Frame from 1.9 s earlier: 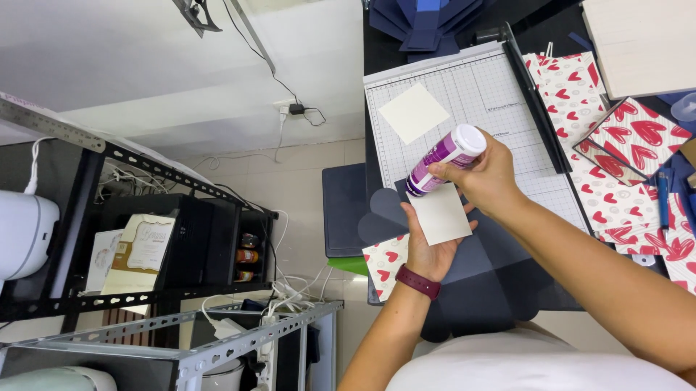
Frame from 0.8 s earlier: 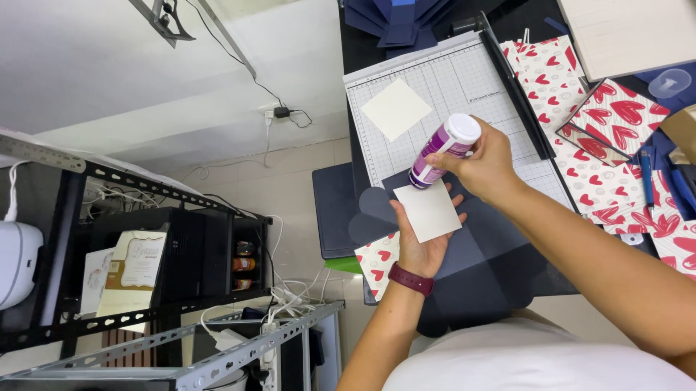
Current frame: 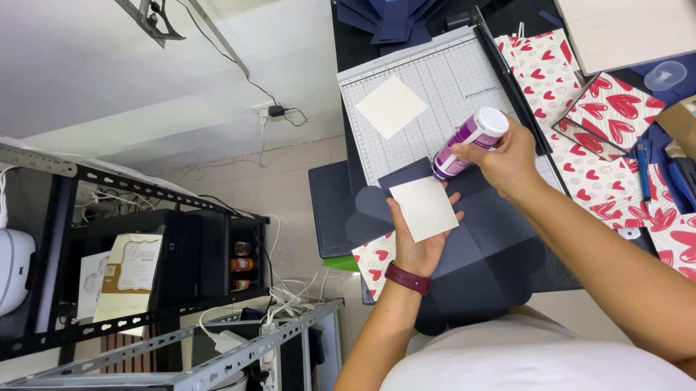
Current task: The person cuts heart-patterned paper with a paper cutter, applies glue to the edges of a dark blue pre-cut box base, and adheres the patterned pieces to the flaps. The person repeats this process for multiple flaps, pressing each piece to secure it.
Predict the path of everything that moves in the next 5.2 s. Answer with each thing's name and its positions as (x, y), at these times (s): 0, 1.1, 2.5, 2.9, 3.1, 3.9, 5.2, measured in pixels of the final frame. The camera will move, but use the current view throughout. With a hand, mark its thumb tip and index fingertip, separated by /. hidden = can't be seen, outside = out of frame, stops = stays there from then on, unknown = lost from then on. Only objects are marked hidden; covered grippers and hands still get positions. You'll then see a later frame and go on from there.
purple and white glue bottle: (470, 143) (501, 191) (464, 205) (460, 188) (462, 173) (436, 161) (453, 163)
right hand: (454, 147)/(472, 128) (484, 200)/(504, 176) (445, 215)/(464, 189) (444, 197)/(462, 174) (446, 181)/(464, 160) (422, 171)/(437, 150) (437, 170)/(454, 149)

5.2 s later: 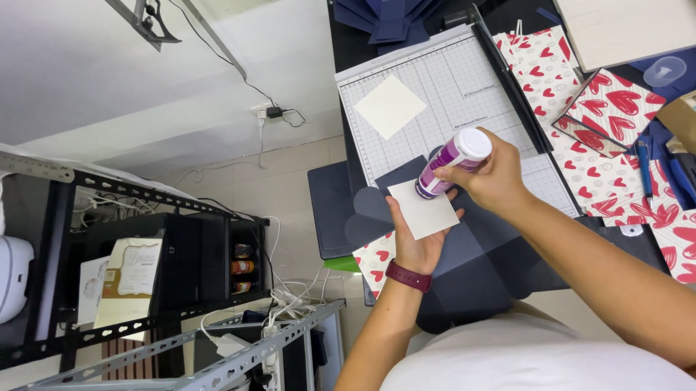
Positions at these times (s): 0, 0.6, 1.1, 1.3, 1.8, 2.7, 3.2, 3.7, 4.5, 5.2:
purple and white glue bottle: (452, 163) (520, 132) outside outside outside (693, 51) (693, 51) hidden hidden hidden
heart-patterned paper square with white back: (424, 207) (421, 207) (419, 207) (420, 207) (424, 207) (465, 195) (470, 166) (414, 199) stops
left hand: (382, 194)/(423, 175) (384, 194)/(425, 175) (387, 194)/(429, 176) (388, 194)/(429, 176) (394, 195)/(429, 175) (448, 199)/(423, 180) (434, 240)/(397, 224) (398, 238)/(391, 226) (402, 241)/(389, 209) (401, 240)/(388, 209)
right hand: (436, 170)/(453, 149) (503, 141)/(526, 119) outside (691, 34)/outside outside (500, 208)/(503, 211) (505, 175)/(508, 181) (440, 193)/(445, 204) (440, 198)/(446, 211) (435, 200)/(444, 208)

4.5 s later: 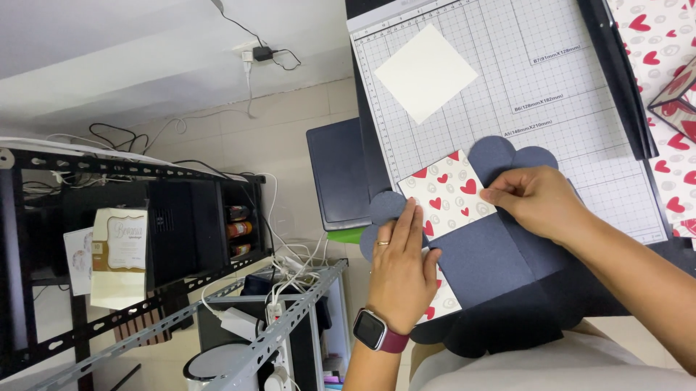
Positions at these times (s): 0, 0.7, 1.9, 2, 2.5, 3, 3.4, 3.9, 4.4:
left hand: (435, 251)/(420, 209) (434, 250)/(419, 209) (434, 248)/(418, 209) (434, 248)/(418, 209) (433, 247)/(417, 208) (436, 249)/(417, 211) (430, 235)/(418, 208) (433, 219)/(412, 190) (434, 220)/(411, 192)
right hand: (483, 192)/(490, 209) (477, 195)/(489, 206) (478, 204)/(465, 148) (478, 203)/(461, 146) (478, 202)/(455, 147) (481, 196)/(467, 153) (479, 198)/(467, 155) (448, 196)/(453, 146) (448, 194)/(450, 142)

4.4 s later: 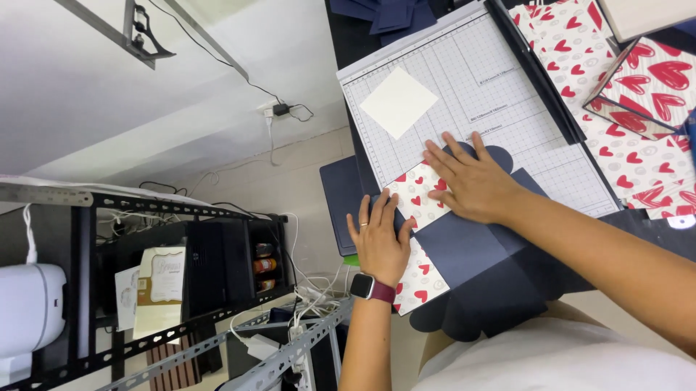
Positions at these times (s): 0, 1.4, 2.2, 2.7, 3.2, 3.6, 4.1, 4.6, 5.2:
heart-patterned paper square with white back: (420, 197) (420, 197) (420, 197) (420, 197) (420, 197) (420, 197) (409, 210) (408, 227) (405, 221)
dark blue pre-cut box base with heart-shaped flaps: (459, 248) (459, 248) (459, 248) (459, 248) (459, 248) (459, 248) (455, 257) (454, 273) (455, 266)
left hand: (414, 220)/(395, 200) (464, 223)/(443, 173) (427, 199)/(415, 166) (414, 219)/(391, 188) (414, 221)/(387, 188) (419, 223)/(386, 189) (374, 206)/(375, 209) (362, 226)/(368, 229) (357, 219)/(362, 221)
right hand: (425, 199)/(422, 157) (455, 250)/(449, 202) (454, 252)/(447, 202) (422, 276)/(416, 219) (400, 221)/(397, 171) (467, 256)/(451, 217) (535, 291)/(535, 266) (536, 276)/(539, 253) (543, 286)/(540, 275)

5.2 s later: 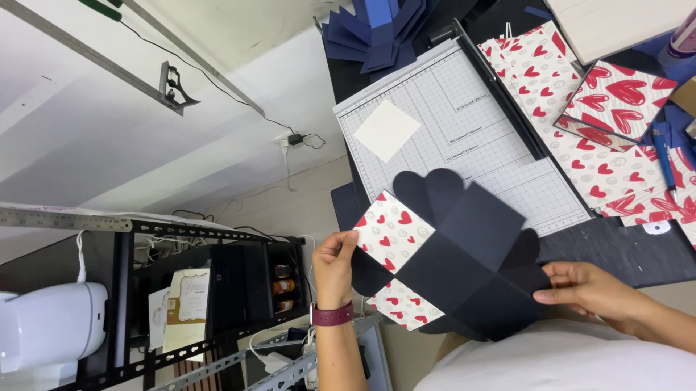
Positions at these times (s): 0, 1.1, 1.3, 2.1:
heart-patterned paper square with white back: (393, 232) (406, 250) stops
dark blue pre-cut box base with heart-shaped flaps: (446, 275) (451, 227) (454, 228) (450, 248)
left hand: (353, 233)/(358, 235) (490, 219)/(453, 180) (493, 221)/(456, 181) (493, 249)/(459, 201)
right hand: (534, 295)/(533, 284) (516, 204)/(501, 169) (549, 200)/(533, 171) (553, 88)/(526, 44)

